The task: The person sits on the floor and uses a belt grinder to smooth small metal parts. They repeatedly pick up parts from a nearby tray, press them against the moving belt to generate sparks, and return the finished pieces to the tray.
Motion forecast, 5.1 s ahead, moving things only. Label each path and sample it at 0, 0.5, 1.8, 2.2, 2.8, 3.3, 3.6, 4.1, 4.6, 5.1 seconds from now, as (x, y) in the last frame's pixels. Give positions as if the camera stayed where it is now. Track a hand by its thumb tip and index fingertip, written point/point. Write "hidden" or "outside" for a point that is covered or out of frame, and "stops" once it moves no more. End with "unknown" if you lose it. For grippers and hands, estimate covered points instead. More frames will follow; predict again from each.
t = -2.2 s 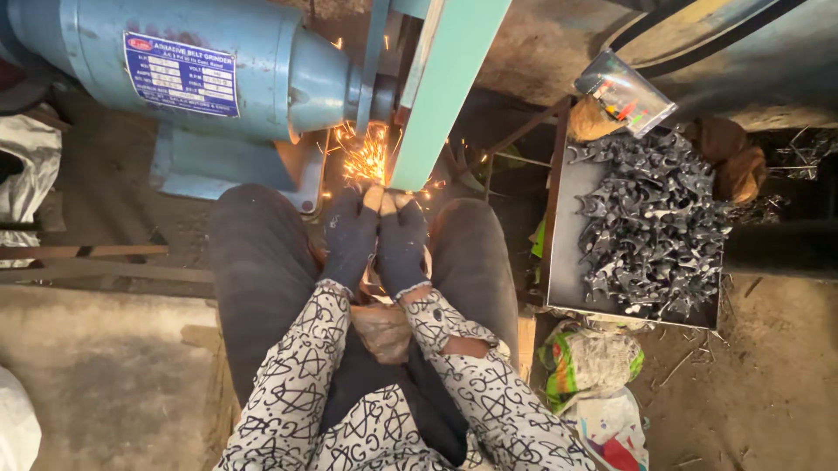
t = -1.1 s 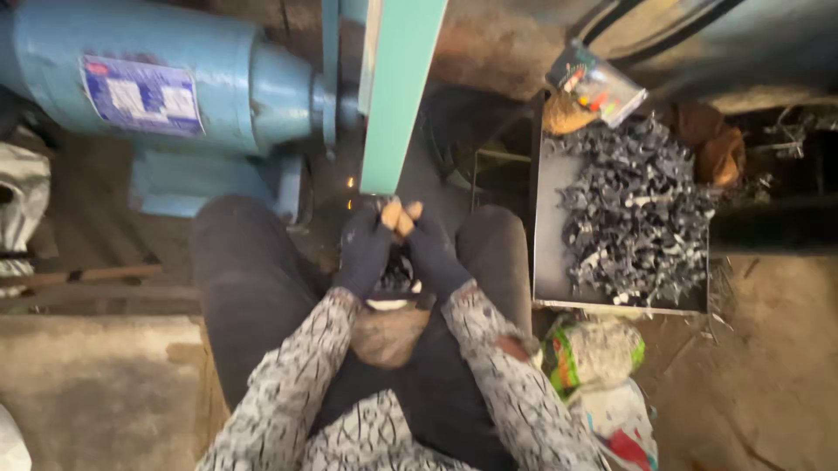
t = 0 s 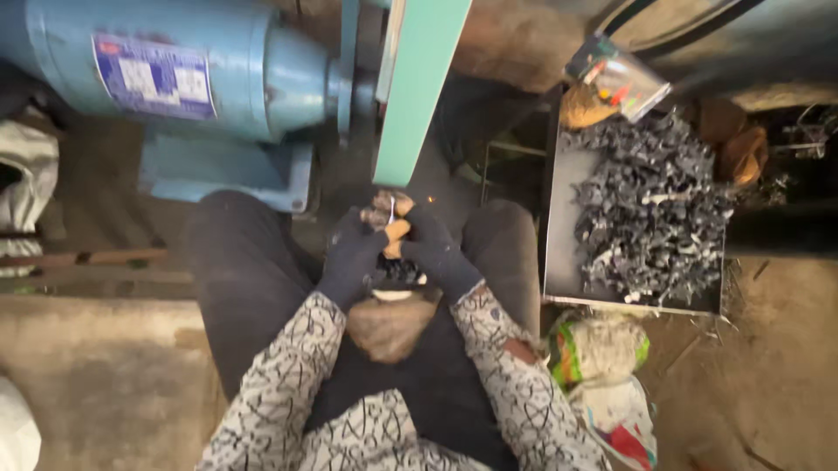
small forked metal part: (392, 209) (394, 197) (391, 188) hidden hidden hidden hidden hidden hidden hidden
small forked metal part: hidden hidden hidden hidden (447, 196) (412, 224) (416, 224) (377, 219) (395, 200) (411, 188)
left hand: (395, 223)/(395, 214) (379, 200)/(394, 196) (383, 198)/(377, 198) (417, 237)/(403, 216) (411, 228)/(408, 208) (399, 220)/(407, 218) (398, 216)/(408, 216) (367, 214)/(364, 212) (387, 207)/(390, 200) (412, 200)/(414, 200)
right hand: (390, 235)/(383, 205) (385, 219)/(378, 190) (393, 202)/(390, 196) (532, 188)/(554, 166) (456, 199)/(454, 187) (482, 216)/(485, 205) (460, 218)/(486, 184) (380, 226)/(383, 208) (401, 211)/(396, 212) (424, 182)/(425, 167)

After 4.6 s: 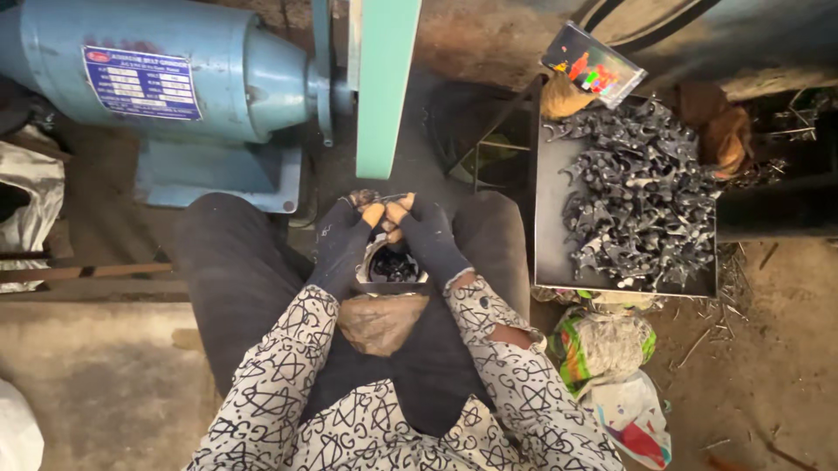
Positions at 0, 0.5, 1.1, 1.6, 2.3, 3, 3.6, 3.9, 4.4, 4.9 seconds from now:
small forked metal part: (385, 199) (399, 185) (364, 184) (362, 187) (392, 189) (385, 190) (380, 208) (383, 194) (385, 216) (379, 189)
left hand: (377, 205)/(380, 199) (400, 197)/(404, 198) (358, 195)/(367, 189) (354, 191)/(359, 190) (393, 193)/(399, 205) (381, 195)/(386, 194) (383, 218)/(377, 217) (365, 196)/(382, 193) (372, 211)/(394, 210) (365, 188)/(394, 188)
right hand: (391, 209)/(387, 211) (412, 179)/(412, 165) (373, 202)/(364, 202) (364, 195)/(363, 194) (400, 203)/(393, 203) (385, 198)/(377, 195) (377, 240)/(370, 203) (376, 207)/(366, 192) (372, 241)/(372, 202) (377, 198)/(377, 195)

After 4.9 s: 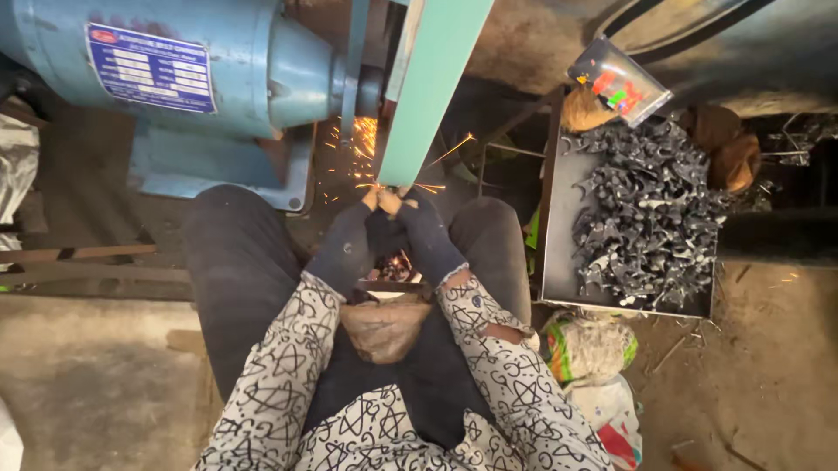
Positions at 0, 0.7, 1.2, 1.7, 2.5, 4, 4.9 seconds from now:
small forked metal part: hidden hidden (569, 181) (571, 190) (399, 198) (386, 200) (391, 191)
left hand: (374, 188)/(404, 190) (416, 235)/(407, 219) (418, 254)/(410, 238) (415, 251)/(404, 235) (384, 203)/(387, 198) (371, 200)/(377, 206) (388, 196)/(392, 199)
right hand: (386, 200)/(386, 196) (520, 171)/(526, 152) (554, 193)/(556, 184) (558, 192)/(555, 183) (395, 201)/(388, 205) (390, 214)/(393, 201) (392, 209)/(384, 200)

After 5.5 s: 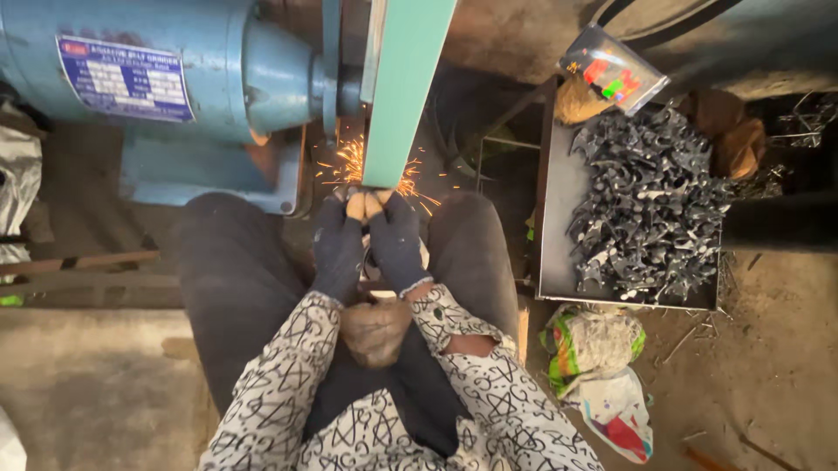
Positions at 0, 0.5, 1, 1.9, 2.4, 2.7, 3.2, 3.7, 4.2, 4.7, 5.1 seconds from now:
small forked metal part: (365, 191) (386, 201) (385, 220) (385, 199) hidden hidden hidden hidden hidden hidden hidden
small forked metal part: hidden hidden hidden hidden hidden (572, 155) (359, 230) (389, 187) (398, 197) (360, 184) (380, 205)
left hand: (357, 198)/(360, 191) (368, 200)/(383, 198) (375, 213)/(390, 217) (377, 206)/(378, 209) (415, 240)/(399, 217) (415, 252)/(407, 237) (357, 208)/(367, 213) (385, 198)/(388, 197) (384, 211)/(386, 200) (353, 188)/(356, 183) (365, 200)/(372, 202)
right hand: (369, 200)/(362, 199) (376, 225)/(370, 198) (375, 248)/(382, 204) (391, 208)/(386, 199) (544, 144)/(559, 127) (558, 162)/(561, 150) (364, 253)/(366, 231) (400, 200)/(398, 194) (403, 206)/(401, 200) (365, 202)/(362, 195) (384, 220)/(386, 208)

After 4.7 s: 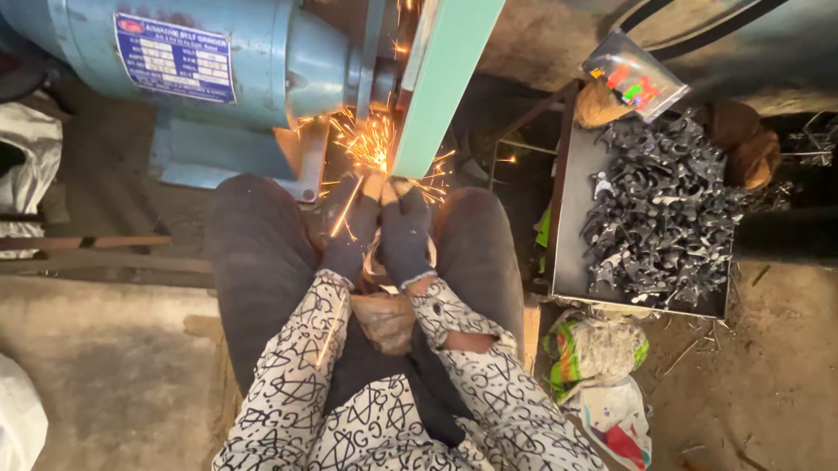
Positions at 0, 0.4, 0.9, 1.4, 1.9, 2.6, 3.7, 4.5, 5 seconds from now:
small forked metal part: (381, 177) (399, 198) (419, 186) (403, 186) (380, 186) (401, 199) (404, 185) hidden hidden
shiny forked metal part: (601, 184) (601, 184) (601, 184) (601, 184) (601, 184) (601, 184) (601, 184) (458, 190) (410, 184)
left hand: (374, 179)/(377, 175) (384, 193)/(390, 195) (419, 189)/(424, 197) (401, 189)/(410, 193) (376, 190)/(386, 192) (401, 204)/(407, 205) (394, 194)/(388, 198) (410, 201)/(415, 202) (403, 187)/(413, 186)
right hand: (384, 194)/(381, 187) (402, 212)/(404, 201) (421, 198)/(417, 201) (405, 197)/(394, 189) (382, 198)/(379, 194) (393, 230)/(397, 199) (408, 204)/(402, 195) (463, 192)/(461, 183) (415, 189)/(406, 192)

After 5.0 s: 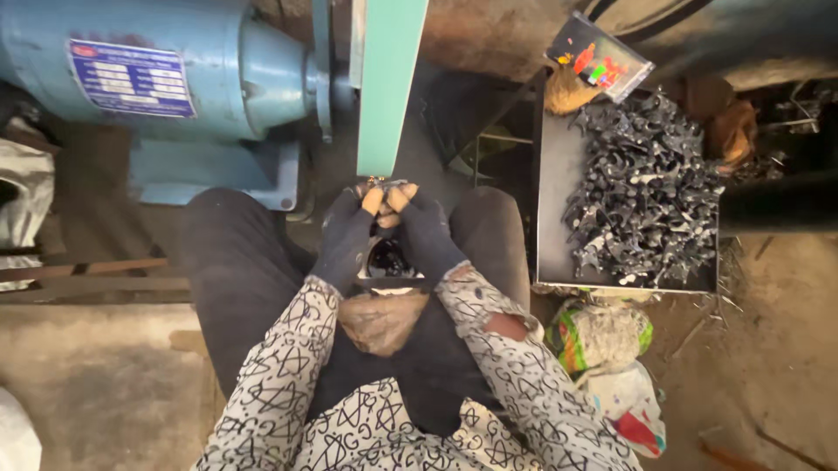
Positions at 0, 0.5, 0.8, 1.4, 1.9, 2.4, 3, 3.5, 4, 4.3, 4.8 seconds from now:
shiny forked metal part: (384, 184) (400, 178) (361, 180) (380, 206) (390, 187) (385, 185) (380, 198) (380, 213) (378, 189) (388, 191) hidden
left hand: (379, 189)/(390, 187) (400, 193)/(407, 199) (358, 191)/(367, 190) (370, 201)/(373, 210) (391, 186)/(398, 190) (382, 193)/(378, 198) (387, 213)/(391, 215) (366, 208)/(373, 206) (391, 171)/(412, 172) (379, 197)/(386, 202) (399, 231)/(376, 202)
right hand: (393, 190)/(385, 194) (406, 169)/(404, 155) (376, 197)/(367, 197) (382, 221)/(385, 204) (397, 202)/(387, 204) (389, 192)/(383, 191) (375, 229)/(368, 198) (376, 242)/(383, 198) (386, 201)/(373, 191) (390, 205)/(381, 190) (504, 161)/(513, 149)

